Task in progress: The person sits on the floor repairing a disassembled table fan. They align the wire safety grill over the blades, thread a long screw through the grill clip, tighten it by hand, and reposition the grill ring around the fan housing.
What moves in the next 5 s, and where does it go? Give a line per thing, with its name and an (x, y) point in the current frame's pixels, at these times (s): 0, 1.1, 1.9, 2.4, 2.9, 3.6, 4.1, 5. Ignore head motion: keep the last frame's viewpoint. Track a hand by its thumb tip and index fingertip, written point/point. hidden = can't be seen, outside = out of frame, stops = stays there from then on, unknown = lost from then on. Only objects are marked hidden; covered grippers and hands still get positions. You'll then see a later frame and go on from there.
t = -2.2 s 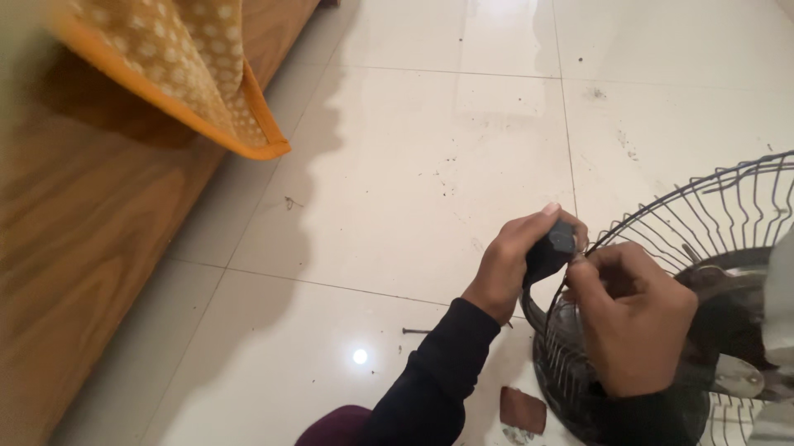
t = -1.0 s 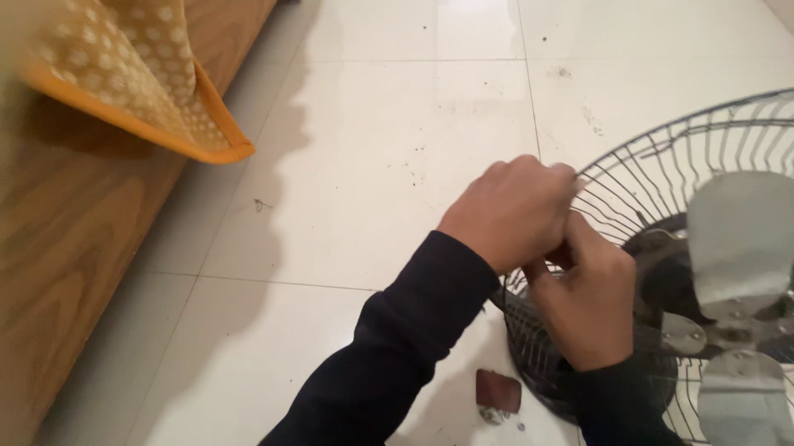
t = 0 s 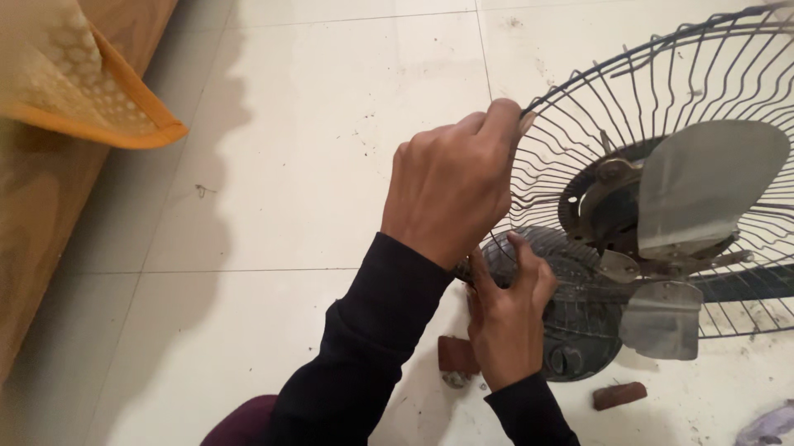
table fan with wire grill: (651, 217) (651, 208) (630, 196) (617, 195) (601, 182) (592, 186) (589, 188) (601, 185)
left hand: (520, 122)/(494, 140) (492, 112)/(473, 122) (455, 108)/(440, 126) (462, 109)/(446, 124) (446, 124)/(431, 134) (438, 132)/(399, 157) (401, 123)/(399, 169) (438, 126)/(391, 176)
right hand: (477, 296)/(468, 250) (475, 282)/(475, 241) (603, 328)/(608, 323) (661, 289)/(653, 263) (631, 267)/(641, 262) (627, 261)/(633, 263) (624, 261)/(630, 261) (628, 275)/(640, 256)

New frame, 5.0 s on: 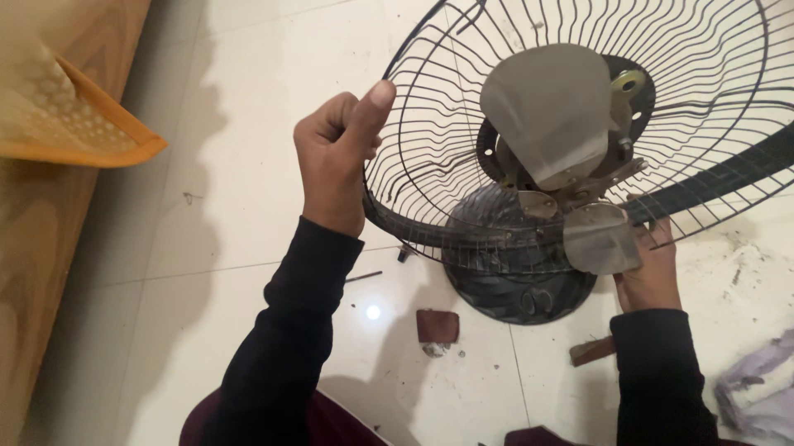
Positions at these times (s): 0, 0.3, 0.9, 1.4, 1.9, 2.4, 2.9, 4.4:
table fan with wire grill: (568, 130) (574, 127) (594, 135) (594, 138) (594, 137) (582, 146) stops
long metal screw: (362, 276) (362, 276) (337, 280) (319, 283) (380, 232) (447, 176) (446, 163) (434, 142)
left hand: (380, 93)/(349, 149) (410, 81)/(356, 142) (440, 55)/(389, 128) (456, 74)/(406, 143) (455, 76)/(396, 149) (430, 87)/(379, 154) (423, 88)/(373, 155) (301, 76)/(377, 142)
right hand: (619, 221)/(631, 200) (618, 220)/(635, 192) (641, 267)/(642, 251) (388, 301)/(388, 292) (452, 345)/(451, 333) (476, 193)/(484, 187) (473, 167)/(476, 165) (440, 144)/(444, 141)

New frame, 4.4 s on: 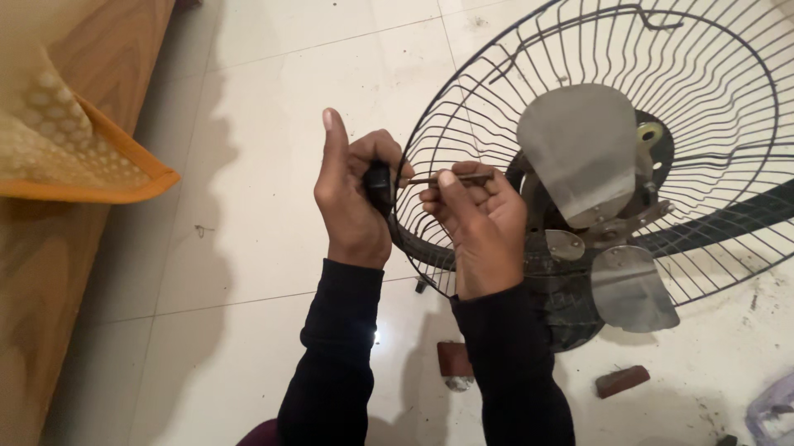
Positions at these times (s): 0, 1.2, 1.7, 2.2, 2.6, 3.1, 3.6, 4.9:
table fan with wire grill: (589, 180) (602, 180) (614, 187) (619, 184) (614, 188) (615, 186) (616, 185) (544, 180)
long metal screw: (449, 180) (454, 177) (468, 176) (453, 174) (384, 186) (365, 187) (364, 188) (345, 162)
left hand: (317, 114)/(388, 175) (292, 124)/(419, 162) (307, 123)/(439, 160) (304, 125)/(446, 157) (282, 135)/(435, 150) (280, 135)/(424, 155) (283, 113)/(390, 143) (328, 135)/(307, 130)
right hand: (449, 175)/(452, 172) (469, 164)/(466, 167) (482, 169)/(481, 174) (505, 151)/(480, 176) (457, 164)/(441, 202) (390, 204)/(442, 185) (395, 207)/(441, 214) outside

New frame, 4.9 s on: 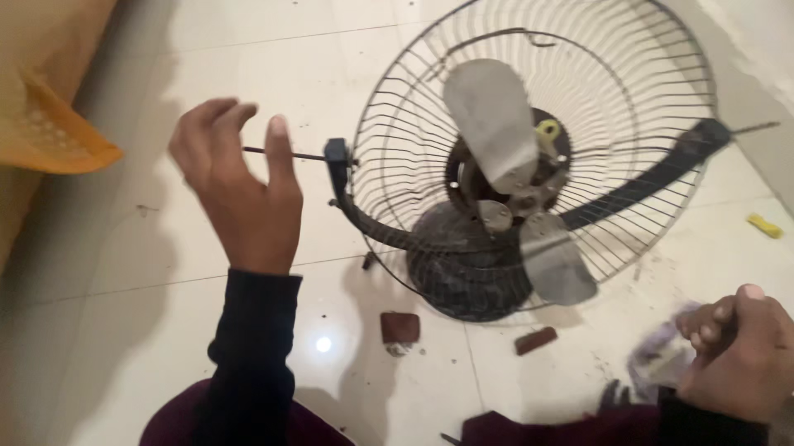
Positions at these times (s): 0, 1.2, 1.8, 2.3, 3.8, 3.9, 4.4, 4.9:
table fan with wire grill: (511, 173) (511, 173) (511, 173) (511, 173) (472, 137) (473, 136) (471, 130) (470, 128)
small metal nut: hidden hidden hidden hidden (760, 80) (757, 78) (734, 80) (736, 78)
left hand: (284, 129)/(264, 123) (484, 353)/(477, 349) (378, 347)/(371, 318) (403, 355)/(381, 329) (699, 113)/(647, 94) (698, 113)/(653, 95) (670, 114)/(640, 103) (674, 112)/(650, 93)
right hand: (741, 294)/(722, 322) (588, 350)/(574, 353) (461, 312)/(451, 302) (421, 313)/(421, 307) (773, 81)/(769, 68) (770, 86)/(766, 73) (752, 83)/(743, 76) (746, 81)/(743, 91)

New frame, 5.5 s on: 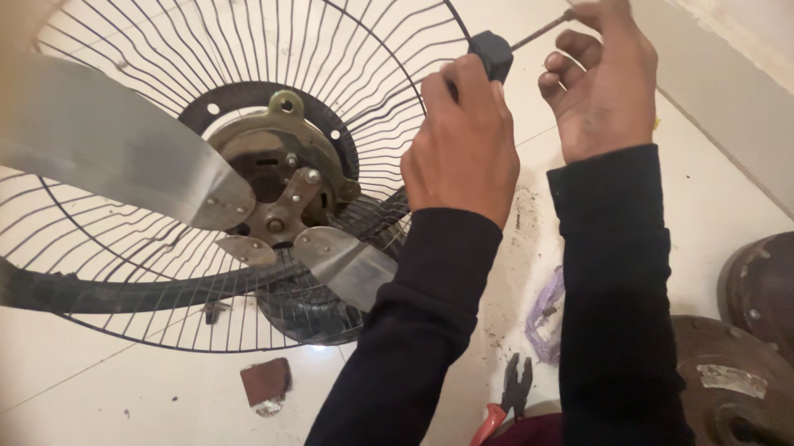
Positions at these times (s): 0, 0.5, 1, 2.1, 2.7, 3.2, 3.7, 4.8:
small metal nut: (571, 14) (556, 25) (562, 22) (560, 25) (559, 28) (554, 33) (553, 35) (545, 39)
left hand: (502, 90)/(469, 78) (499, 92)/(464, 83) (501, 92)/(465, 85) (498, 94)/(464, 89) (498, 98)/(462, 93) (496, 103)/(457, 93) (493, 105)/(460, 99) (489, 108)/(451, 100)
right hand: (610, 0)/(579, 19) outside/(562, 32) outside/(568, 31) (646, 10)/(595, 72) (622, 31)/(569, 63) (617, 34)/(564, 53) (611, 39)/(550, 48) (648, 36)/(590, 54)

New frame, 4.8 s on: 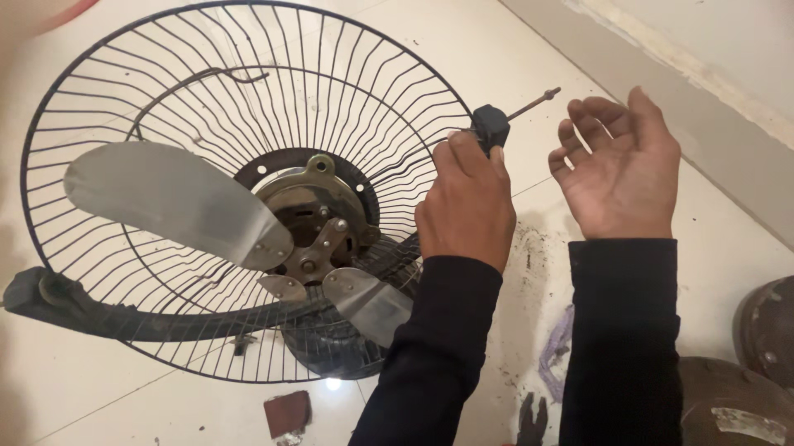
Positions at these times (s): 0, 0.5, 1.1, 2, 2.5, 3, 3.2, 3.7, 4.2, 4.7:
small metal nut: (548, 94) (548, 94) (544, 100) (539, 110) (540, 112) (539, 114) (539, 114) (537, 118) (541, 118) (535, 120)
left hand: (499, 154)/(465, 147) (497, 153)/(460, 146) (495, 160)/(455, 151) (495, 168)/(454, 157) (493, 169)/(451, 155) (494, 173)/(454, 161) (494, 174)/(454, 161) (496, 175)/(454, 159) stops
right hand: (639, 92)/(589, 107) (633, 91)/(595, 138) (608, 101)/(550, 112) (616, 116)/(566, 127) (638, 108)/(607, 163) (561, 120)/(539, 115) (555, 107)/(538, 120) (551, 113)/(528, 120) (565, 97)/(537, 128) (555, 118)/(530, 125)

